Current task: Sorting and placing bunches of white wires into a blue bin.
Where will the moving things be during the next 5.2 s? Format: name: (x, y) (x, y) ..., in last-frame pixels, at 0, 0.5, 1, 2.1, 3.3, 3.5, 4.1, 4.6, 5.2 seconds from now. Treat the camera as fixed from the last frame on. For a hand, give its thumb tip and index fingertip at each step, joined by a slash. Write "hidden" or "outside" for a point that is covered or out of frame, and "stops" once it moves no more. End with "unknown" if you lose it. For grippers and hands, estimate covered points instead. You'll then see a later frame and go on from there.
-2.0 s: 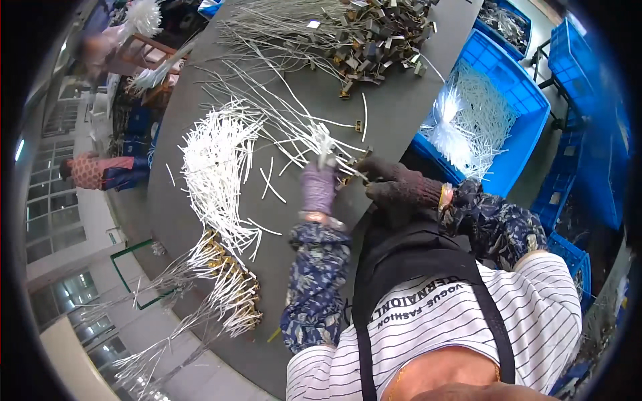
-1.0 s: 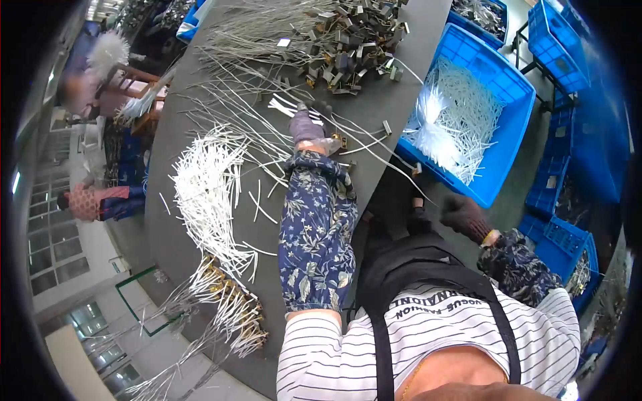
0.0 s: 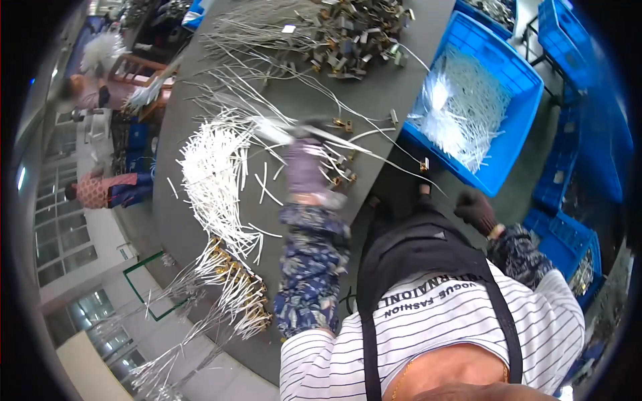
small bunch of white sleeves: (279, 132) (263, 164) (318, 115) (271, 147) (315, 96) (276, 95) (278, 94) (220, 123) (312, 133)
single wire with bracket: (351, 110) (351, 110) (360, 132) (369, 167) hidden hidden hidden hidden hidden
single wire with bracket: hidden hidden hidden hidden (417, 164) (403, 158) (401, 165) (379, 171) (376, 160)
left hand: (310, 135)/(318, 136) (277, 160)/(279, 164) (330, 111)/(344, 109) (304, 137)/(315, 137) (325, 89)/(334, 90) (287, 85)/(297, 83) (293, 89)/(312, 88) (229, 111)/(243, 106) (338, 135)/(351, 129)
right hand: (452, 210)/(455, 205) (411, 164)/(416, 137) (426, 195)/(419, 188) (446, 205)/(447, 198) (485, 237)/(486, 232) (483, 238)/(485, 232) (478, 232)/(478, 225) (480, 232)/(479, 224) (463, 218)/(459, 209)

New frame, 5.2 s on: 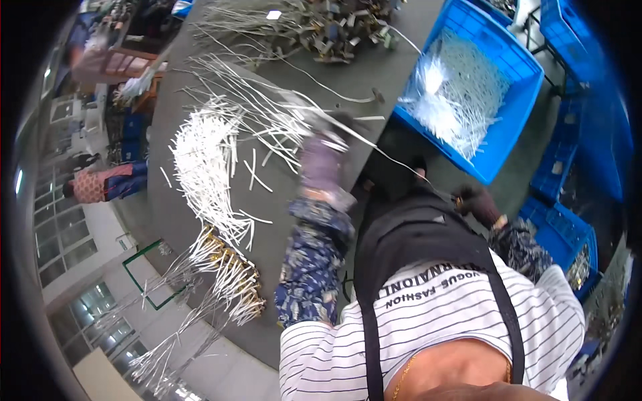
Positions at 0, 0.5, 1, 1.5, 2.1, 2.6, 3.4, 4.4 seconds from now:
small bunch of white sleeves: (306, 115) (264, 132) (282, 115) (266, 101) (313, 142) (305, 121) (247, 85) (326, 124)
single wire with bracket: (301, 70) (301, 70) (371, 156) (368, 149) hidden hidden hidden hidden
single wire with bracket: hidden hidden hidden hidden hidden hidden (382, 143) (364, 142)
left hand: (332, 117)/(345, 112) (289, 133)/(293, 141) (294, 107)/(307, 106) (296, 97)/(313, 100) (319, 139)/(318, 144) (321, 117)/(329, 117) (256, 74)/(266, 69) (342, 119)/(353, 120)
right hand: (459, 207)/(455, 198) (369, 109)/(366, 87) (466, 215)/(468, 212) (469, 215)/(471, 214) (332, 166)/(324, 134) (362, 76)/(365, 69) (472, 228)/(475, 222) (467, 217)/(471, 217)

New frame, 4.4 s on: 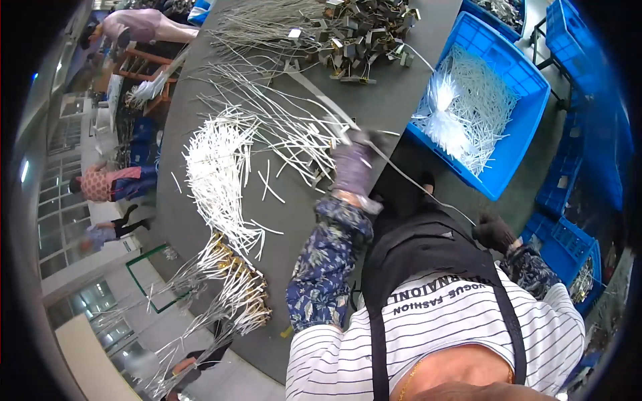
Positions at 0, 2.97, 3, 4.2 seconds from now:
bundle of sleeved wires with brass brackets: (281, 125) (157, 111) (156, 114) (189, 122)
left hand: (362, 131)/(372, 133) (222, 115)/(142, 113) (227, 107)/(145, 112) (224, 84)/(232, 56)
right hand: (476, 232)/(480, 232) (213, 141)/(205, 124) (212, 151)/(201, 132) (133, 83)/(119, 62)

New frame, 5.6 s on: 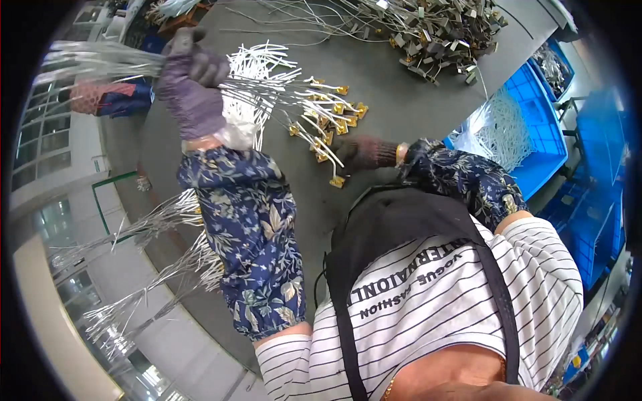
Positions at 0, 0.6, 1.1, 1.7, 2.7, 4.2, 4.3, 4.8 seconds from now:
bundle of sleeved wires with brass brackets: (216, 80) (207, 91) (248, 118) (207, 107) (315, 16) (228, 78) (220, 85) (220, 62)
white tie strip: (481, 82) (481, 82) (481, 82) (484, 71) (279, 251) (151, 145) (140, 177) (214, 268)
left hand: (182, 51)/(207, 24) (169, 54)/(193, 44) (207, 92)/(237, 91) (255, 82)/(282, 81) (330, 51)/(323, 34) (323, 62)/(311, 57) (334, 85)/(310, 67) (320, 52)/(305, 32)
right hand: (343, 170)/(335, 168) (354, 143)/(353, 135) (420, 126)/(421, 121) (482, 79)/(480, 80) (314, 121)/(282, 107) (345, 83)/(337, 62) (349, 61)/(348, 48) (352, 47)/(327, 25)

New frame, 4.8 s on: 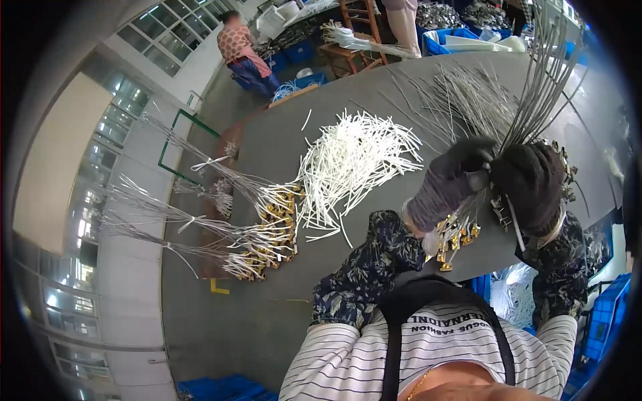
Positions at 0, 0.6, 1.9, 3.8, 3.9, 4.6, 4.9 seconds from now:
bundle of sleeved wires with brass brackets: (497, 165) (497, 175) (492, 162) (226, 242) (212, 248) stops
white tie strip: (510, 211) (492, 172) (496, 177) (197, 246) (196, 252) stops
thick bunch of white sleeves: hidden hidden hidden hidden hidden (376, 150) (339, 150)
left hand: (489, 176)/(485, 161) (476, 154)/(474, 149) (491, 172)/(489, 154) (276, 231)/(254, 232) (336, 214)/(325, 208) (377, 165)/(368, 154) (357, 158)/(353, 159)
right hand: (502, 183)/(501, 167) (498, 211)/(500, 198) (504, 170)/(503, 155) (426, 255)/(426, 253) (421, 264)/(422, 260) (430, 263)/(431, 260) (429, 254)/(431, 255)

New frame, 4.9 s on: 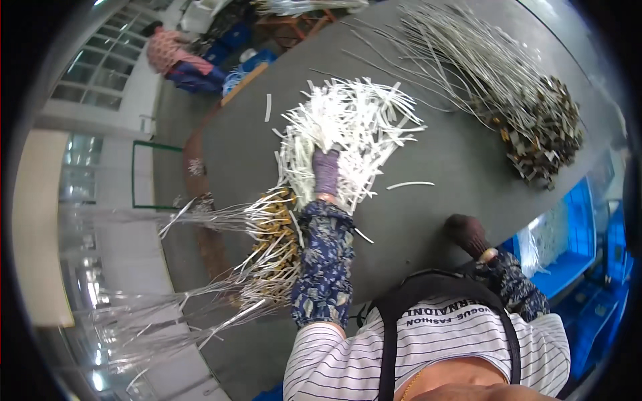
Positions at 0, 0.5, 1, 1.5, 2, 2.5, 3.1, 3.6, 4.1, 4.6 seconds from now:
thick bunch of white sleeves: (326, 135) (362, 159) (385, 152) (333, 164) (378, 177) (423, 237) (410, 236) (417, 183) (419, 190) (430, 185)
single wire with bracket: hidden hidden hidden hidden hidden hidden hidden hidden (448, 110) (461, 143)
left hand: (350, 141)/(345, 140) (370, 156)/(376, 157) (386, 166)/(379, 157) (344, 154)/(357, 158) (400, 176)/(399, 173) (425, 257)/(432, 252) (418, 247)/(420, 248) (415, 178)/(417, 169) (415, 189)/(412, 180) (449, 196)/(447, 202)
right hand: (453, 226)/(453, 226) (379, 188)/(381, 164) (392, 175)/(402, 178) (400, 201)/(402, 194) (421, 170)/(392, 178) (416, 192)/(399, 191) (418, 200)/(410, 199) (491, 152)/(494, 149) (475, 179)/(476, 181) (480, 226)/(482, 223)

